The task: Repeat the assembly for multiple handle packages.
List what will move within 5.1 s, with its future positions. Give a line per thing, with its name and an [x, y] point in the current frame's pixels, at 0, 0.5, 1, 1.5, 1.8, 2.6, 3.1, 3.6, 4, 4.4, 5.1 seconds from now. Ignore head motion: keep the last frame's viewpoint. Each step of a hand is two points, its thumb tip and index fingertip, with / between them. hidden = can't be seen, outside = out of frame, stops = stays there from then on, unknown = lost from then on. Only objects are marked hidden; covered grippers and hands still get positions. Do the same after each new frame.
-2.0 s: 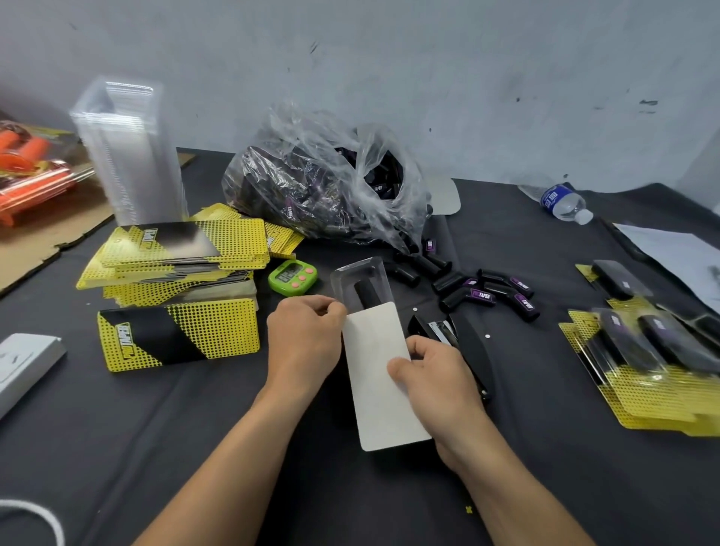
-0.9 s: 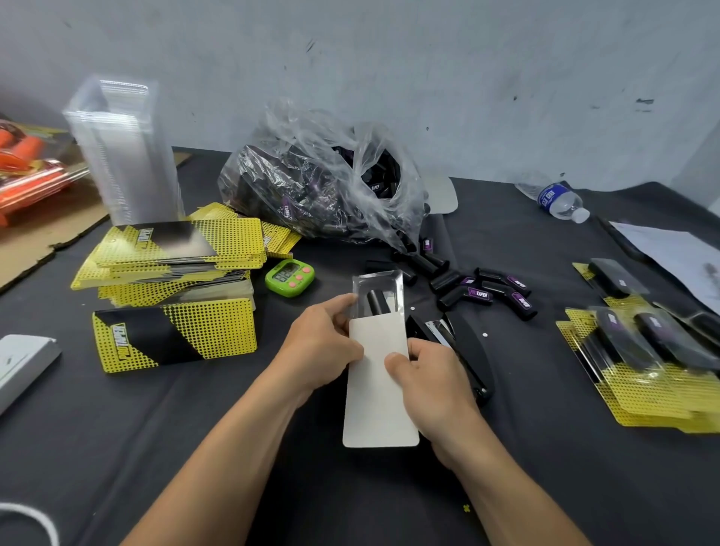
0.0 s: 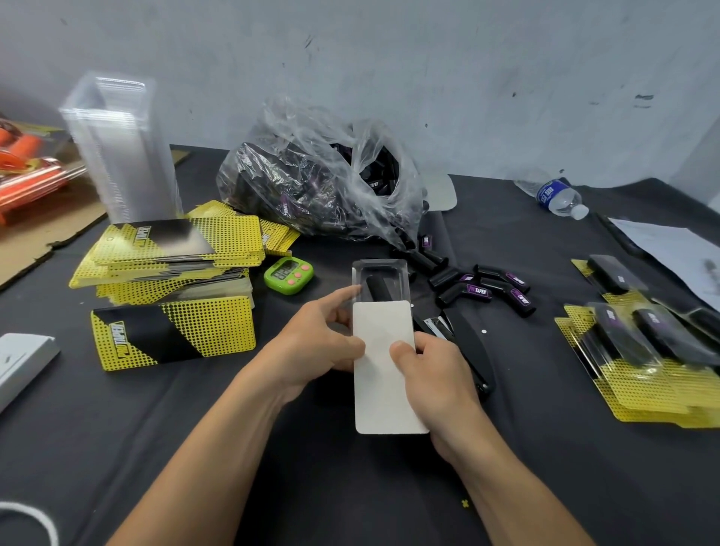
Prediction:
yellow backing card with white back: [386, 367] [387, 363] [387, 360] [384, 365] [385, 367] [389, 362] [386, 367] [386, 365] [395, 353] [388, 342] [366, 342]
clear blister shell with black handle: [380, 285] [387, 282] [389, 275] [376, 277] [375, 281] [387, 280] [380, 279] [387, 276] [396, 271] [381, 260] [348, 263]
left hand: [359, 351]/[364, 289] [362, 351]/[368, 296] [355, 311]/[366, 300] [346, 312]/[356, 306] [352, 334]/[357, 313] [361, 334]/[373, 314] [355, 313]/[360, 319] [364, 314]/[368, 312] [373, 322]/[370, 313] [360, 329]/[358, 316] [345, 289]/[342, 270]
right hand: [398, 346]/[393, 365] [398, 344]/[391, 361] [401, 342]/[382, 345] [396, 345]/[383, 355] [393, 345]/[389, 361] [389, 354]/[382, 346] [382, 358]/[374, 352] [377, 353]/[378, 346] [391, 337]/[389, 339] [389, 357]/[382, 334] [384, 359]/[372, 371]

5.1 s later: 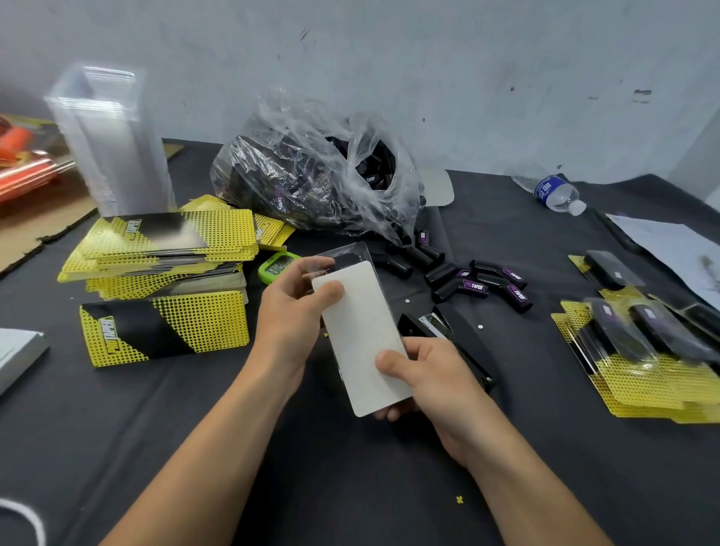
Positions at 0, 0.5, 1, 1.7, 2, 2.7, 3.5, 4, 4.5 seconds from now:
yellow backing card with white back: [361, 338] [360, 327] [357, 327] [356, 306] [374, 300] [383, 301] [364, 295] [341, 288] [338, 284]
clear blister shell with black handle: [343, 258] hidden hidden [358, 286] [374, 283] [374, 285] [361, 281] [338, 277] [333, 272]
black stapler: [456, 340] [456, 340] [456, 340] [456, 340] [456, 340] [456, 340] [456, 340] [432, 344] [411, 358]
left hand: [340, 284]/[336, 265] [325, 279]/[323, 291] [326, 275]/[326, 286] [351, 303]/[358, 289] [363, 316]/[378, 284] [373, 298]/[381, 291] [361, 305]/[367, 292] [346, 310]/[345, 287] [341, 297]/[339, 278]
right hand: [379, 355]/[367, 366] [386, 356]/[385, 362] [386, 354]/[394, 363] [372, 342]/[388, 336] [389, 341]/[394, 329] [408, 330]/[401, 323] [410, 322]/[406, 315] [425, 353]/[452, 322] [387, 372]/[432, 365]

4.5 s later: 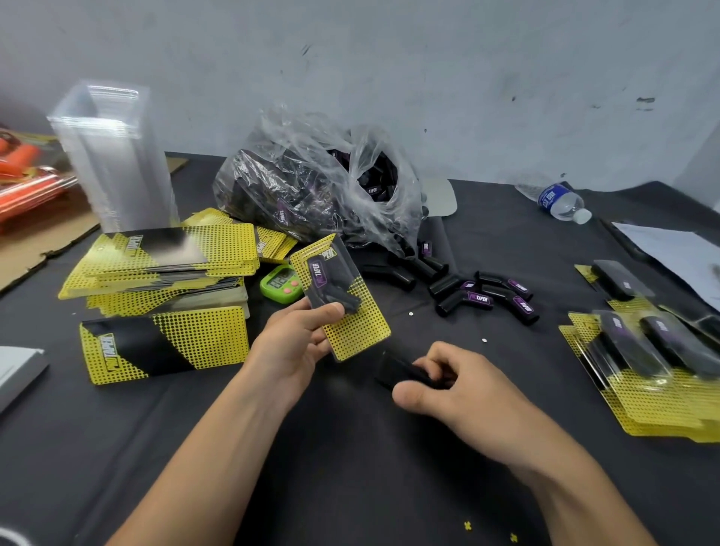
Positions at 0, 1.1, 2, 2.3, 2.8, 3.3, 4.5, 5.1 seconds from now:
yellow backing card with white back: [340, 298] [367, 289] [369, 290] [363, 289] [365, 294] [367, 292] [388, 300] [413, 290]
clear blister shell with black handle: [334, 286] [361, 278] [363, 278] [356, 279] [360, 282] [361, 281] [390, 282] [415, 279]
black stapler: [414, 377] [398, 396] [395, 395] [394, 395] [395, 400] [400, 404] [389, 415] [389, 415]
left hand: [342, 311]/[341, 292] [368, 314]/[378, 290] [373, 319]/[379, 293] [369, 323]/[369, 288] [364, 321]/[375, 296] [368, 317]/[379, 297] [384, 310]/[396, 292] [392, 350]/[399, 337]
right hand: [390, 391]/[437, 383] [361, 397]/[378, 344] [362, 386]/[380, 341] [360, 387]/[378, 342] [362, 387]/[378, 347] [365, 382]/[380, 346] [398, 339]/[396, 356] [416, 332]/[407, 330]

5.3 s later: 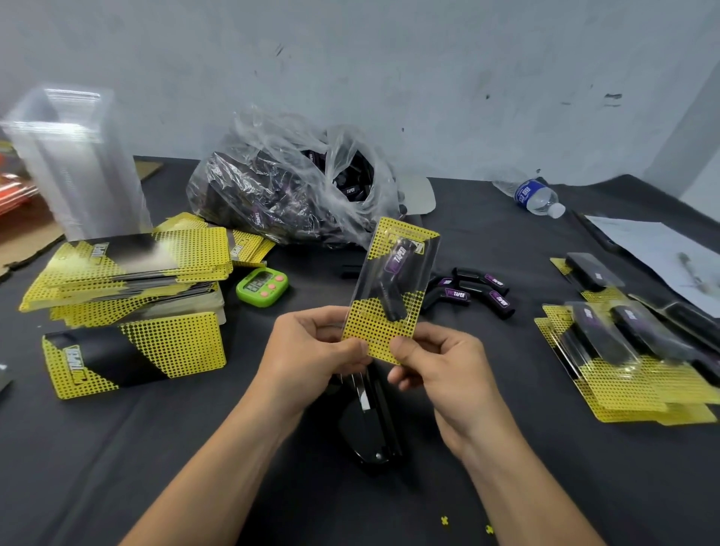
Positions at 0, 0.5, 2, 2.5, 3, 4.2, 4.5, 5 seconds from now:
yellow backing card with white back: [390, 293] [394, 278] [413, 305] [408, 312] [411, 309] [546, 344] [581, 346] [586, 357]
clear blister shell with black handle: [394, 279] [399, 278] [430, 304] [421, 306] [419, 297] [544, 325] [583, 335] [581, 340]
left hand: [365, 346]/[369, 321] [361, 322]/[372, 308] [357, 312]/[358, 309] [351, 322]/[347, 300] [364, 325]/[376, 312] [533, 356]/[537, 327] [571, 371]/[581, 359] [421, 306]/[431, 293]
right hand: [389, 341]/[381, 332] [373, 337]/[372, 316] [419, 331]/[419, 316] [416, 336]/[416, 321] [430, 322]/[422, 305] [572, 383]/[582, 326] [609, 385]/[601, 329] [482, 315]/[473, 271]

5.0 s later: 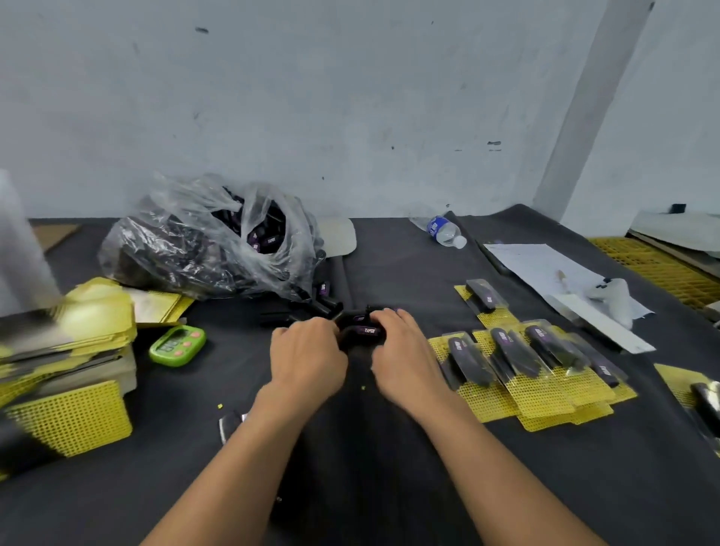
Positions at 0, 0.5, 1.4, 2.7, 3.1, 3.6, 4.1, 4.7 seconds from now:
clear plastic blister shell: hidden hidden hidden outside [206, 352] [249, 347] [243, 357] [255, 357]
bent black handle: [360, 333] [344, 345] hidden hidden [298, 369] [312, 375] [301, 341] [267, 344]
left hand: [328, 349]/[340, 334] [296, 330]/[319, 306] outside outside [212, 329]/[236, 321] [232, 340]/[236, 321] [232, 355]/[226, 330] [238, 368]/[249, 329]
right hand: [383, 350]/[374, 311] [359, 351]/[328, 332] outside [41, 222]/[20, 235] [243, 282]/[216, 284] [296, 392]/[312, 353] [336, 348]/[317, 358] [304, 351]/[300, 342]

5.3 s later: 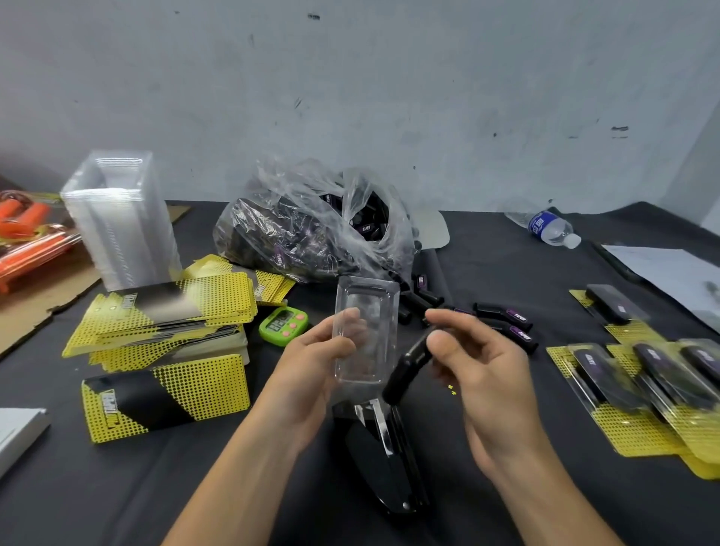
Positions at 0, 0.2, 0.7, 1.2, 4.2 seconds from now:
clear plastic blister shell: [364, 338] [365, 336] [365, 353] [374, 355] [336, 365]
bent black handle: [409, 365] [404, 358] [367, 329] [377, 362] hidden
left hand: [354, 353]/[367, 313] [356, 351]/[365, 313] [355, 337]/[375, 328] [366, 354]/[377, 329] [318, 334]/[322, 310]
right hand: [425, 337]/[426, 316] [402, 317]/[396, 307] [355, 381]/[329, 379] [357, 364]/[356, 344] [310, 302]/[291, 301]

